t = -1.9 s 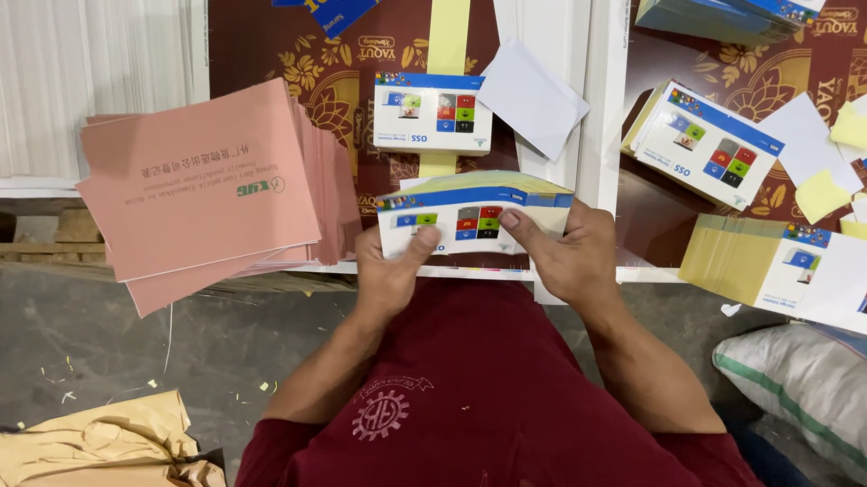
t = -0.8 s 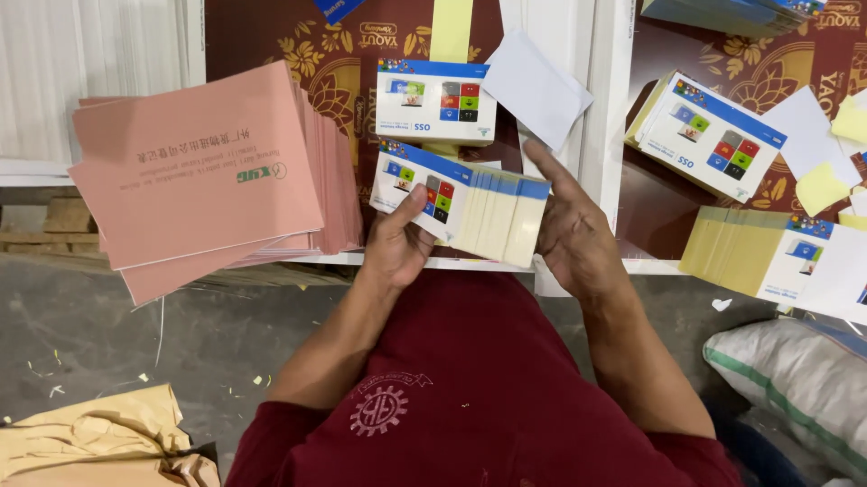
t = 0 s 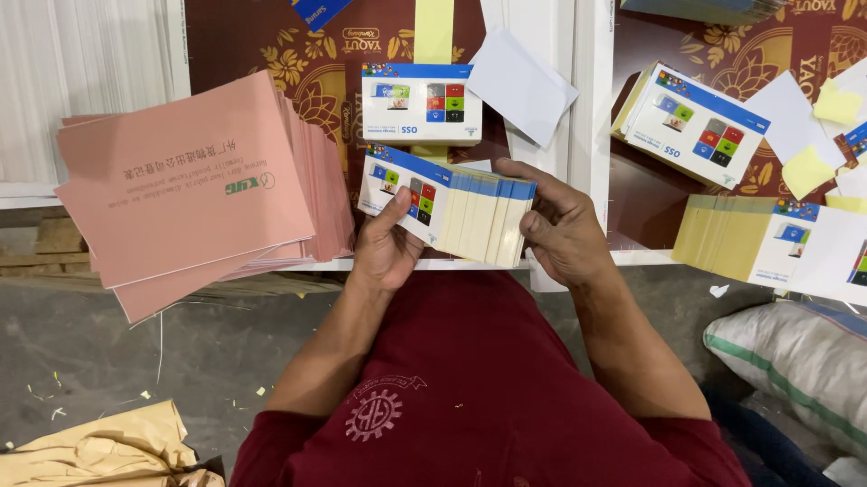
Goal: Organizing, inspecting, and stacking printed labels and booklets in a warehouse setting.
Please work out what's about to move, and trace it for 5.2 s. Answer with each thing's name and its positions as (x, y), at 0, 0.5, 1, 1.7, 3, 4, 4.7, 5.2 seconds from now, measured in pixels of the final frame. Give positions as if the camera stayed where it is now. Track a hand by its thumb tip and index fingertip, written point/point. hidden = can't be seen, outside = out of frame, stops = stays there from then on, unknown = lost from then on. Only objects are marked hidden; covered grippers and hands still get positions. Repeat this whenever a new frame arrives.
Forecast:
right hand: (525, 217)/(506, 168) (521, 217)/(500, 170) (517, 216)/(496, 169) (514, 207)/(508, 179) (509, 220)/(493, 188) (505, 206)/(504, 165) (508, 223)/(491, 189) (504, 221)/(489, 187)

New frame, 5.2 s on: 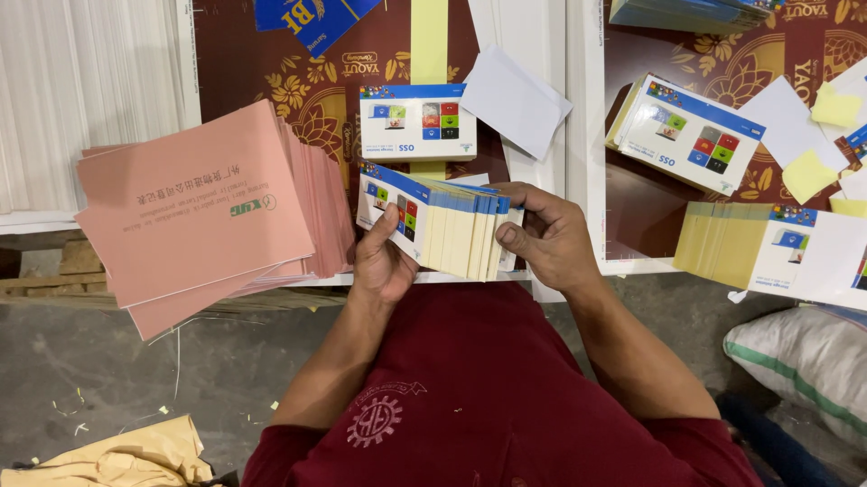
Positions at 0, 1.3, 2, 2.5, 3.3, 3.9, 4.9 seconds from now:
right hand: (500, 231)/(486, 199) (495, 238)/(482, 206) (481, 246)/(476, 212) (482, 246)/(476, 214) (505, 233)/(485, 218) (489, 243)/(481, 219) (484, 241)/(478, 219)

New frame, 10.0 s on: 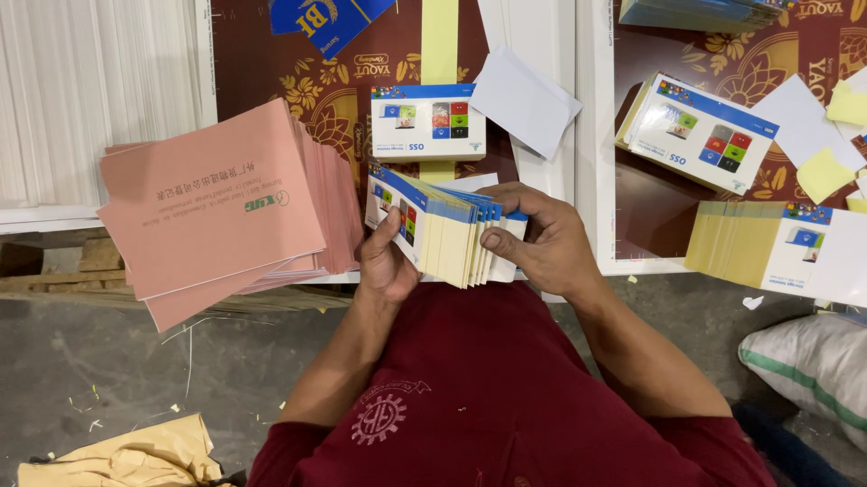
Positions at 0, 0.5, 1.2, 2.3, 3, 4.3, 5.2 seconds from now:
right hand: (482, 239)/(483, 220) (481, 238)/(483, 222) (492, 238)/(486, 205) (463, 240)/(476, 206) (465, 244)/(470, 208) (462, 240)/(463, 215) (472, 245)/(477, 205)

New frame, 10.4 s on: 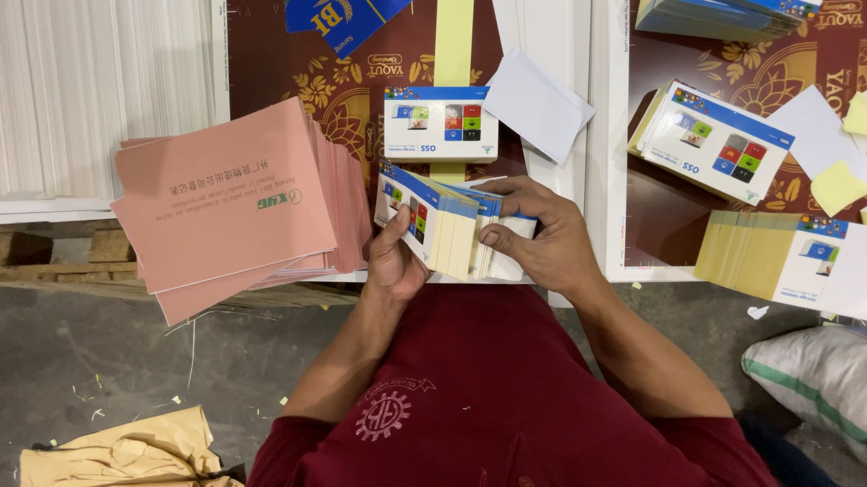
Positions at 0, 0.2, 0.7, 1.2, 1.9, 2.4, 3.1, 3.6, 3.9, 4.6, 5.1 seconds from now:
right hand: (478, 239)/(481, 219) (480, 230)/(484, 202) (488, 242)/(488, 206) (480, 251)/(482, 212) (478, 244)/(481, 214) (479, 243)/(479, 213) (481, 234)/(488, 194) (496, 237)/(500, 214) (488, 245)/(492, 212) (484, 244)/(486, 217) (483, 241)/(484, 215)

